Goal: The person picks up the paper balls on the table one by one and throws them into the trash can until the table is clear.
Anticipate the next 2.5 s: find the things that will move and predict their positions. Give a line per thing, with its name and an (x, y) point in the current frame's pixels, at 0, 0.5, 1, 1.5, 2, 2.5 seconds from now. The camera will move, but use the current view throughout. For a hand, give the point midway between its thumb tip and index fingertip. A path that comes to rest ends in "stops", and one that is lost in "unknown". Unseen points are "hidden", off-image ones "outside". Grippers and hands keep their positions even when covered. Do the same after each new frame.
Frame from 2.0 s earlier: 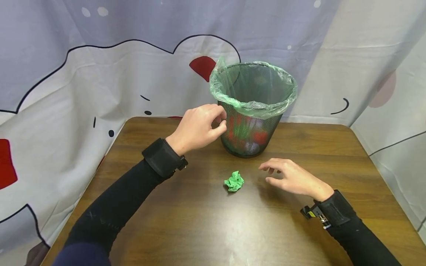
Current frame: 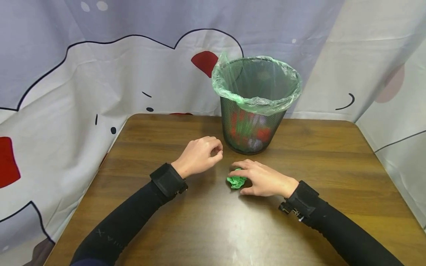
green crumpled paper ball: (237, 180) (240, 182) (245, 177) (252, 157) (261, 127) (270, 91)
right hand: (232, 183) (235, 183) (239, 178) (249, 160) (258, 129) (265, 95)

